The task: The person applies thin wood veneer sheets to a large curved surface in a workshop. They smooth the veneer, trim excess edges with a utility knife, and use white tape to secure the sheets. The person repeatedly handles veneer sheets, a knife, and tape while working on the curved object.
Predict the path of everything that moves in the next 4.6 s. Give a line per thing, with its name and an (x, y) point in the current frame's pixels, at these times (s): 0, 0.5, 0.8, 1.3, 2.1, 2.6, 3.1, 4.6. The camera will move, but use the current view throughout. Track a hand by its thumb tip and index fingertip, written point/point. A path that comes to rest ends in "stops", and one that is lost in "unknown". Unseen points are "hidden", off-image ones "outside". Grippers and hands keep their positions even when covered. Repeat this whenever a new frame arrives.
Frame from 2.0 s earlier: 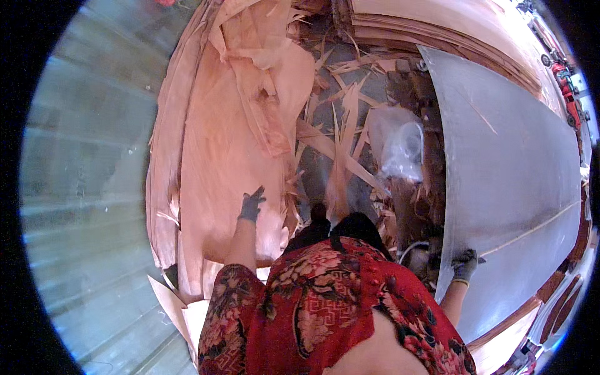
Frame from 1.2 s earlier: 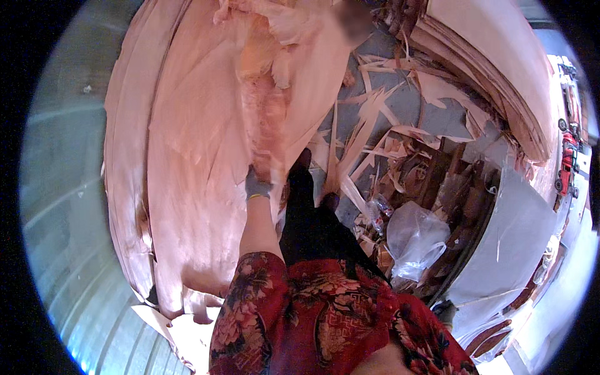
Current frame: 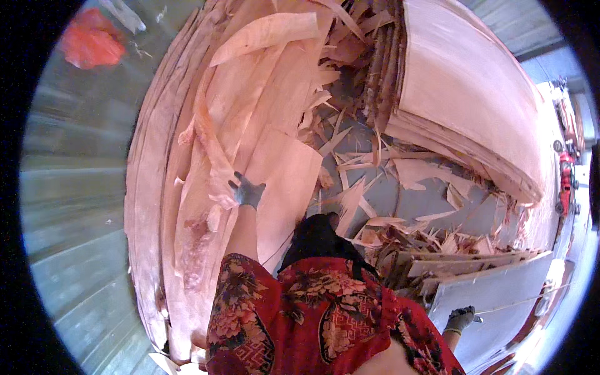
long thin bamboo stick: (516, 303) (514, 212) (512, 140) (517, 123) (489, 56) (457, 41) (460, 40) hidden
black utility knife: (477, 319) (497, 245) (488, 206) (478, 174) (445, 58) (423, 105) (402, 121) (435, 28)
large veneer sheet with a dark split: (469, 94) (469, 94) (469, 94) (469, 94) (469, 94) (469, 94) (469, 94) (477, 49)
left hand: (265, 187)/(234, 175) (265, 161)/(246, 159) (238, 185)/(232, 189) (211, 95)/(189, 73) (431, 60)/(429, 67) (407, 17)/(398, 18) (408, 18)/(402, 21) (405, 47)/(396, 45)
right hand: (473, 306)/(468, 314) (489, 237)/(486, 240) (478, 197)/(478, 202) (468, 164)/(467, 167) (437, 51)/(430, 54) (417, 94)/(411, 93) (401, 111)/(398, 115) (433, 25)/(431, 29)

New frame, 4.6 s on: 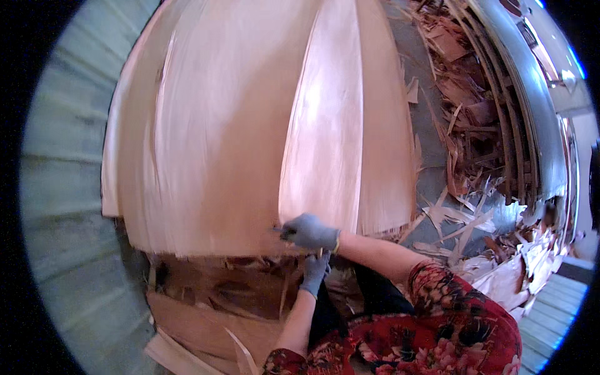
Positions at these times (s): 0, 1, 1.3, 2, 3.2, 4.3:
long thin bamboo stick: hidden (306, 189) (321, 162) (372, 137) (272, 103) (350, 277)
black utility knife: (279, 229) (307, 238) (321, 238) (428, 189) (301, 163) (327, 135)
large veneer sheet with a dark split: (258, 117) (250, 179) (256, 175) (289, 131) (219, 96) (228, 130)
left hand: (327, 251)/(326, 260) (297, 231)/(303, 223) (314, 220)/(320, 220) (375, 219)/(374, 219) (267, 255)/(269, 257) (189, 255)/(198, 240)
right hand: (285, 238)/(287, 234) (311, 245)/(314, 238) (320, 248)/(325, 237) (417, 192)/(423, 179) (292, 173)/(298, 162) (311, 160)/(311, 147)

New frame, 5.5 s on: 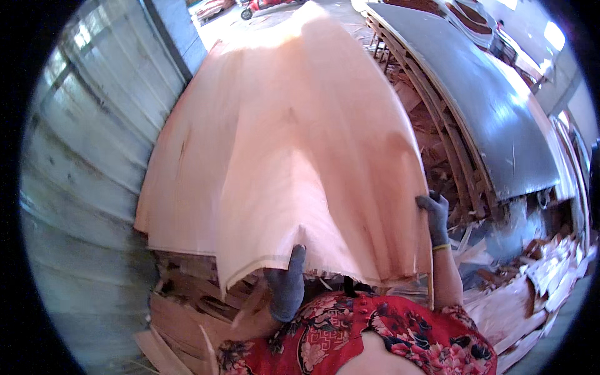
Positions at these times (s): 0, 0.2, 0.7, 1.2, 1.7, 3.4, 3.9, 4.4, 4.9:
long thin bamboo stick: (430, 277) (460, 263) (532, 200) (546, 178) (550, 184) (548, 175) hidden hidden hidden
black utility knife: (436, 197) (473, 185) (526, 140) (539, 130) (539, 145) (533, 160) (503, 152) (509, 156) (398, 200)
large veneer sheet with a dark split: (314, 145) (350, 135) (468, 105) (489, 95) (504, 114) (492, 141) (484, 126) stops
left hand: (298, 249)/(290, 235) (331, 225)/(322, 214) (439, 145)/(434, 139) (472, 131)/(465, 128) (502, 164)/(497, 162) (486, 243)/(484, 247) (451, 266)/(452, 267) (410, 235)/(404, 239) (396, 244)/(385, 235)
right hand: (421, 198)/(419, 196) (457, 191)/(455, 188) (517, 143)/(515, 143) (532, 134)/(530, 133) (536, 150)/(535, 151) (531, 162)/(529, 163) (503, 154)/(505, 154) (506, 156)/(506, 157) (397, 203)/(396, 205)

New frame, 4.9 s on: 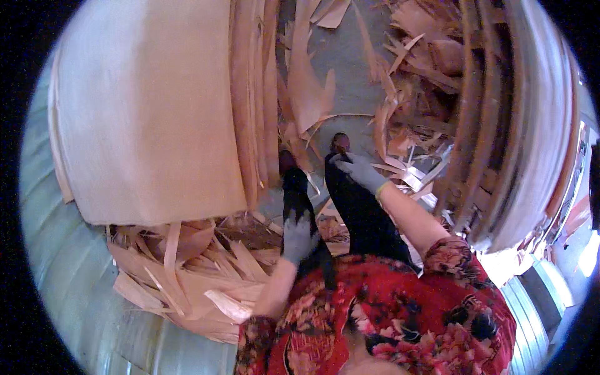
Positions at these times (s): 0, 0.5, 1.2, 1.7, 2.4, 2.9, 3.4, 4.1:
black utility knife: (343, 157) (308, 127) (316, 132) (355, 115) (581, 176) (580, 174) (568, 153) (561, 234)
wide irregular veneer offcut: (307, 84) (307, 84) (308, 92) (327, 80) (511, 67) (538, 23) (545, 36) (525, 55)
narrow veneer sliver: hidden hidden hidden hidden hidden (584, 165) (568, 118) (564, 218)
left hand: (318, 232)/(306, 212) (309, 226)/(303, 212) (312, 229)/(308, 216) (311, 219)/(308, 210) outside unknown
right hand: (338, 168)/(337, 162) (302, 121)/(300, 124) (309, 127)/(305, 131) (342, 113)/(346, 113) (576, 177)/(570, 152) (576, 162)/(575, 160) (568, 146)/(568, 144) (564, 235)/(562, 236)

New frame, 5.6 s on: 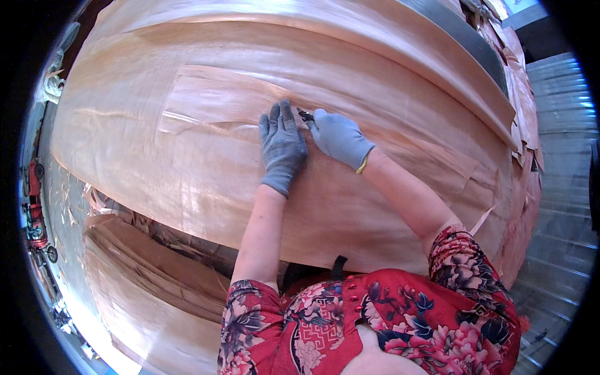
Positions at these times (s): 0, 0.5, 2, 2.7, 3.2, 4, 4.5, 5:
black utility knife: (306, 116) (300, 115) (423, 190) (461, 175) (329, 109) (374, 129) (414, 149) (448, 178)
wide irregular veneer offcut: (300, 117) (298, 118) (344, 169) (350, 165) (301, 123) (322, 142) (329, 151) hidden
left hand: (295, 130)/(283, 103) (295, 127)/(281, 101) (258, 134)/(230, 99) (266, 132)/(241, 98) (308, 130)/(262, 95) (295, 133)/(255, 97) (264, 128)/(233, 96) unknown
right hand: (312, 124)/(321, 122) (309, 129)/(316, 123) (419, 196)/(417, 190) (474, 172)/(471, 168) (319, 114)/(321, 110) (369, 133)/(366, 127) (407, 149)/(405, 144) (446, 176)/(445, 174)

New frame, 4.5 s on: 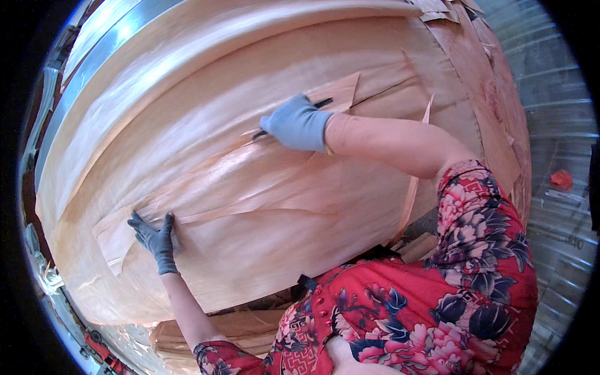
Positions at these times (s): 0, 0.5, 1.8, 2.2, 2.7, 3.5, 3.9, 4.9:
black utility knife: (292, 118) (365, 110) (237, 172) stops
wide irregular veneer offcut: (234, 178) hidden (192, 201) (174, 216) (132, 259) (281, 258) (343, 153) (388, 145)
right hand: (281, 129)/(276, 125) (357, 112)/(354, 110) (259, 131)/(257, 119) (244, 191)/(240, 179) (221, 240)/(218, 242) (364, 301)/(359, 256) (376, 256)/(366, 256) (392, 243)/(404, 236)

